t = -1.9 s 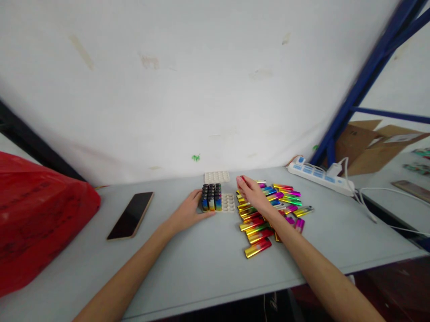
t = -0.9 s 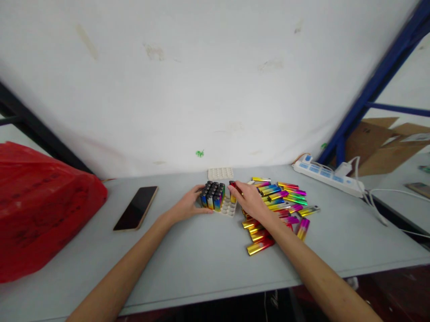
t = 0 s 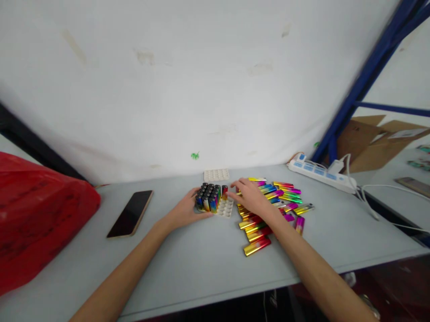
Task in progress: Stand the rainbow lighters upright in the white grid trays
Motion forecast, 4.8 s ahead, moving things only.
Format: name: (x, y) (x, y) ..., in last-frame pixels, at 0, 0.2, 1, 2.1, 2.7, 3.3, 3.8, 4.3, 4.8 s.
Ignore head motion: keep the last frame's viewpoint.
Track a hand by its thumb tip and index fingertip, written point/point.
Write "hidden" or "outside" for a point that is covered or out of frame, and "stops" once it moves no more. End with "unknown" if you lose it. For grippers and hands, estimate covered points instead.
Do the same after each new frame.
silver and gold lighter: (257, 179) (253, 180) (240, 182) (238, 185) (230, 188) (226, 195) stops
right hand: (228, 193)/(229, 189) (240, 186)/(237, 182) (244, 183)/(243, 184) (229, 183)/(241, 195) (226, 185)/(229, 192) (220, 196)/(224, 199) (221, 195)/(225, 195) (223, 190)/(231, 196) (254, 187)/(264, 177)

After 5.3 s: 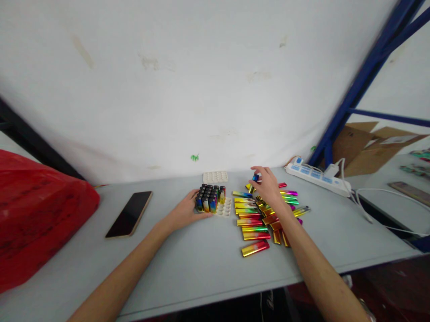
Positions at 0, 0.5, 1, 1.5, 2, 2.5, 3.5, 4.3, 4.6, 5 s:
blue and gold lighter: (255, 182) (239, 183) (236, 186) (237, 191) (230, 190) (223, 197) stops
silver and gold lighter: hidden hidden hidden hidden hidden hidden (253, 186) (245, 183) (240, 182) (237, 186)
right hand: (251, 181)/(249, 169) (229, 184)/(233, 180) (226, 184)/(227, 187) (227, 190)/(236, 198) (222, 189)/(227, 196) (218, 202)/(223, 203) (248, 188)/(252, 183) (236, 180)/(238, 175) (232, 181)/(234, 181) (224, 182)/(238, 195)

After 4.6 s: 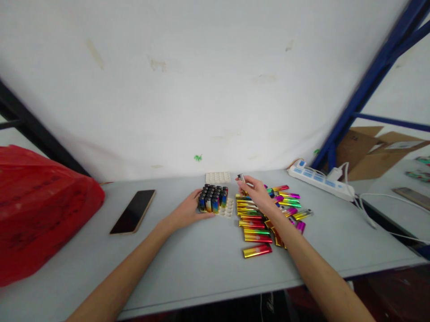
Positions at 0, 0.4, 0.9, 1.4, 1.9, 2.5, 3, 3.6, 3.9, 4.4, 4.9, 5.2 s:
silver and gold lighter: (243, 182) (239, 187) (236, 188) (227, 205) (223, 203) stops
purple and gold lighter: hidden hidden (260, 189) (260, 189) (260, 189) (260, 189) (259, 189) (253, 182) (244, 182) (237, 192) (241, 192) (241, 187)
right hand: (234, 181)/(236, 181) (227, 182)/(240, 196) (226, 185)/(237, 196) (216, 197)/(229, 205) (220, 206)/(224, 207) (262, 181)/(265, 183) (256, 193)/(264, 183) (251, 185)/(251, 177) (240, 182)/(240, 175) (230, 179)/(233, 193) (236, 179)/(243, 196) (238, 173)/(235, 188)

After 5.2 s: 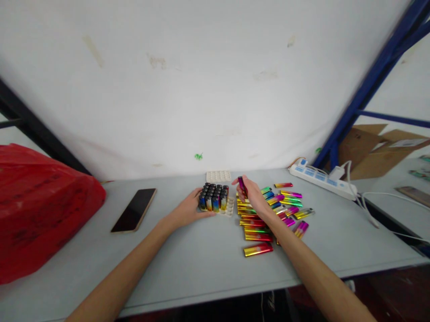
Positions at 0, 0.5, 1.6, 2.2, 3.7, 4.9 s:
purple and gold lighter: (242, 186) (232, 197) (222, 203) stops
green and gold lighter: (265, 190) (265, 190) (265, 190) (260, 190) (238, 186) (232, 193)
blue and gold lighter: (267, 195) (267, 195) (267, 195) hidden hidden (250, 193)
right hand: (239, 172)/(235, 187) (223, 194)/(236, 195) (217, 205)/(231, 206) (254, 189)/(263, 184) (235, 178)/(232, 189) (247, 196)/(247, 195)

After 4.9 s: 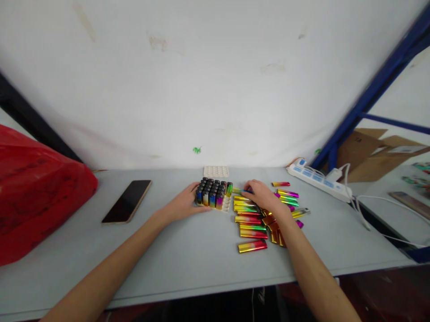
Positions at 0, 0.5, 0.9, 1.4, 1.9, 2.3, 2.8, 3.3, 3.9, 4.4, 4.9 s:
blue and gold lighter: (247, 191) (253, 176) (242, 185) (239, 184) (240, 189) (240, 184) (234, 186) (229, 192) stops
silver and gold lighter: hidden hidden hidden hidden hidden hidden hidden hidden (243, 198) (241, 196) (249, 180)
right hand: (243, 193)/(243, 192) (250, 166)/(252, 176) (238, 169)/(240, 190) (237, 168)/(234, 188) (234, 173)/(239, 194) (235, 172)/(233, 182) (227, 185)/(229, 186) (224, 193)/(227, 192) (239, 185)/(244, 190) (247, 198)/(246, 196) (246, 172)/(246, 172)

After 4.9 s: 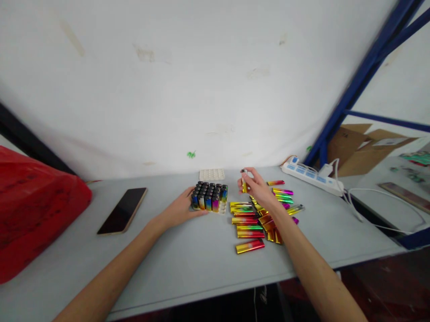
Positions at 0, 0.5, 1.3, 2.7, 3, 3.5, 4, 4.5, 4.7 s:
silver and gold lighter: (244, 181) (233, 189) (228, 198) (224, 200) stops
red and gold lighter: (245, 221) (245, 221) (245, 221) (245, 221) (243, 219) (242, 208) (241, 189) (246, 183) (244, 183)
right hand: (240, 173)/(241, 173) (220, 185)/(238, 197) (218, 192)/(223, 197) (240, 214)/(242, 208) (239, 223)/(244, 214) (237, 211)/(242, 208) (238, 190)/(240, 195) (237, 175)/(241, 183) (234, 174)/(238, 182)

